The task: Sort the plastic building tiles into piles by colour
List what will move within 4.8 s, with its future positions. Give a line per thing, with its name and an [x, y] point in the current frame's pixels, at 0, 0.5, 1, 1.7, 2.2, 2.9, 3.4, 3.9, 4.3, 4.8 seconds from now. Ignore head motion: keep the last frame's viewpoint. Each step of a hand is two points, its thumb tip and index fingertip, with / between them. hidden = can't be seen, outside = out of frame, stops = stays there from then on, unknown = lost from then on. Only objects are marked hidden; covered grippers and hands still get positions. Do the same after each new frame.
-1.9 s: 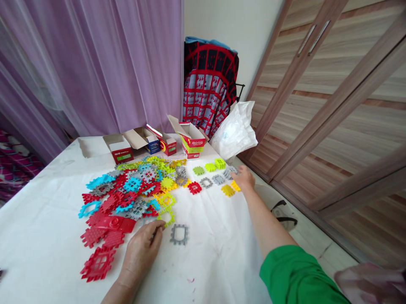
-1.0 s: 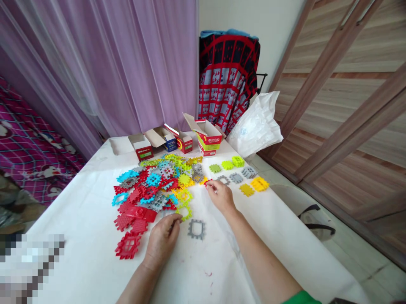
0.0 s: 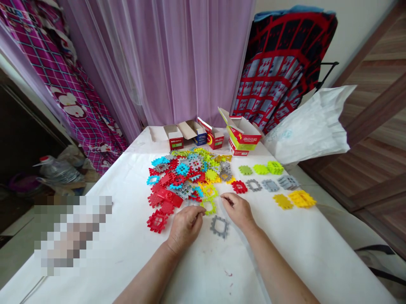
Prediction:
small red lattice tile: hidden hidden hidden [213, 194] [217, 202] [234, 205] [235, 205] [236, 206] [234, 206] [241, 187]
left hand: [199, 214]/[206, 213] [188, 203]/[191, 199] [180, 184]/[178, 181] [210, 202]/[211, 198] [193, 210]/[195, 208] [196, 211]/[199, 210] stops
right hand: [224, 199]/[220, 198] [224, 199]/[220, 198] [224, 200]/[219, 198] [229, 196]/[224, 193] [224, 205]/[222, 197] [241, 211]/[232, 198] [231, 212]/[234, 202] [240, 214]/[238, 203] [239, 217]/[238, 202] [241, 197]/[246, 190]

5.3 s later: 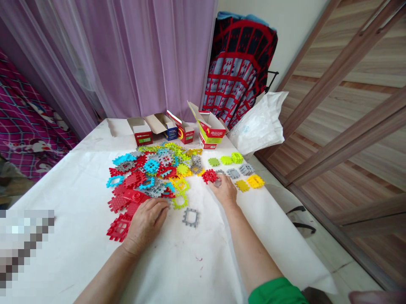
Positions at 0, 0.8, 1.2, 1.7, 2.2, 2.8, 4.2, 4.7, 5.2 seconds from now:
grey square frame tile: [190, 217] [190, 217] [190, 217] [190, 217] [190, 217] [190, 217] [192, 202] [188, 186] [190, 184]
lime green frame tile: [180, 201] [180, 201] [180, 201] [180, 201] [180, 201] [180, 201] [180, 201] [172, 192] [175, 192]
bunch of red tiles: [127, 199] [127, 199] [127, 199] [127, 199] [127, 199] [133, 204] [131, 181] [129, 181] [133, 183]
left hand: [166, 209]/[170, 207] [166, 209]/[170, 207] [166, 208]/[169, 207] [166, 209]/[169, 207] [146, 200]/[150, 198] [116, 193]/[120, 188] [166, 196]/[158, 178] [164, 196]/[157, 180] [166, 197]/[169, 189]
right hand: [210, 182]/[216, 177] [210, 183]/[215, 178] [210, 183]/[215, 178] [212, 181]/[216, 176] [217, 182]/[215, 178] [218, 182]/[216, 178] [189, 209]/[189, 195] [185, 190]/[187, 179] [193, 183]/[192, 179]

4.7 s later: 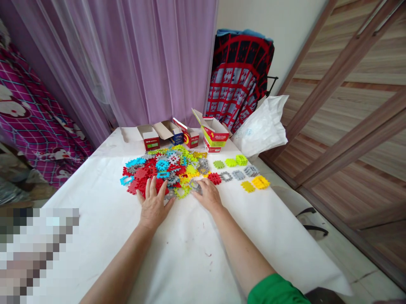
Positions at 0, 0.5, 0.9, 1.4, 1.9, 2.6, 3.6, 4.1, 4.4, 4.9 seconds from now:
small red lattice tile: [214, 178] [214, 178] [214, 178] [214, 178] [214, 178] [214, 178] [215, 177] [207, 182] stops
small red tile: [214, 180] [214, 180] [214, 180] [214, 180] [214, 180] [214, 180] [215, 179] [207, 184] [204, 181] [205, 181]
grey square frame tile: [195, 187] [198, 184] [189, 202] stops
left hand: [174, 196]/[168, 181] [176, 196]/[179, 189] [182, 199]/[182, 194] [185, 204]/[184, 197] [182, 201]/[183, 200] stops
right hand: [193, 190]/[195, 180] [200, 183]/[199, 180] [189, 195]/[190, 189] [190, 195]/[190, 192] [189, 199]/[186, 195] [191, 210]/[190, 193] [211, 182]/[219, 175] [205, 186]/[212, 176] [202, 185]/[209, 175] [225, 182]/[221, 178]

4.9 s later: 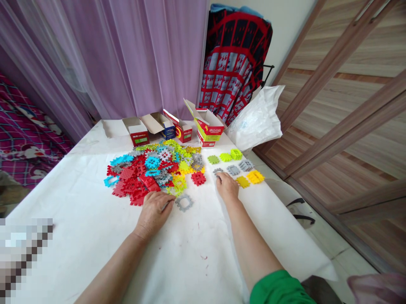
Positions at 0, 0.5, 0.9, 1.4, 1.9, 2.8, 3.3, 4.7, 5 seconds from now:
grey square frame tile: [184, 203] [184, 203] [184, 203] [184, 203] [184, 203] [184, 203] [185, 204] [223, 173] [223, 173]
grey square frame tile: [233, 170] [233, 170] [232, 169] [221, 171] stops
right hand: [219, 179]/[215, 174] [229, 172]/[231, 167] [232, 173]/[234, 170] [221, 176]/[223, 174] [219, 180]/[215, 176] [197, 196]/[198, 191] [183, 211]/[186, 201] [221, 176]/[226, 170] [221, 176]/[226, 170]

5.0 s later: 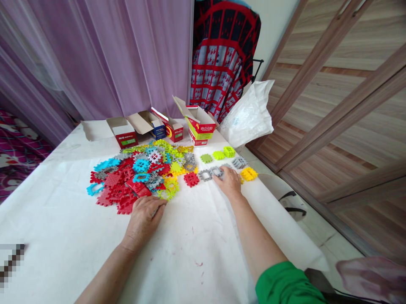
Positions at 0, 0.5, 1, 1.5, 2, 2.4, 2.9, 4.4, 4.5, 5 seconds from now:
grey square frame tile: [204, 175] [204, 175] [205, 174] [207, 181] [245, 163] [241, 163] [241, 162] [241, 163] [241, 163] [206, 172]
right hand: [215, 175]/[219, 169] [215, 175]/[219, 168] [206, 182]/[206, 178] [209, 187]/[208, 188] [247, 161]/[246, 162] [242, 163]/[242, 163] [243, 162]/[242, 162] [243, 165]/[243, 163] [243, 164]/[243, 162] [207, 181]/[206, 178]

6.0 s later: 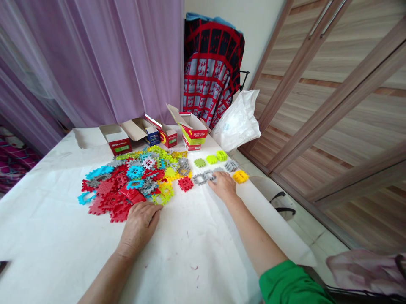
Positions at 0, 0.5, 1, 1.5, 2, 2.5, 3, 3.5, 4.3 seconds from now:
grey square frame tile: [209, 176] [209, 175] [208, 175] [225, 165] [232, 164] stops
grey square frame tile: [209, 177] [209, 176] [209, 176] [226, 166] [232, 165] stops
right hand: [210, 180]/[213, 176] [209, 179]/[212, 175] [209, 179]/[213, 174] [224, 169]/[229, 163] [234, 166]/[240, 160] [233, 166]/[239, 160] [201, 184]/[198, 184] [191, 194]/[187, 194] [190, 195]/[185, 194]

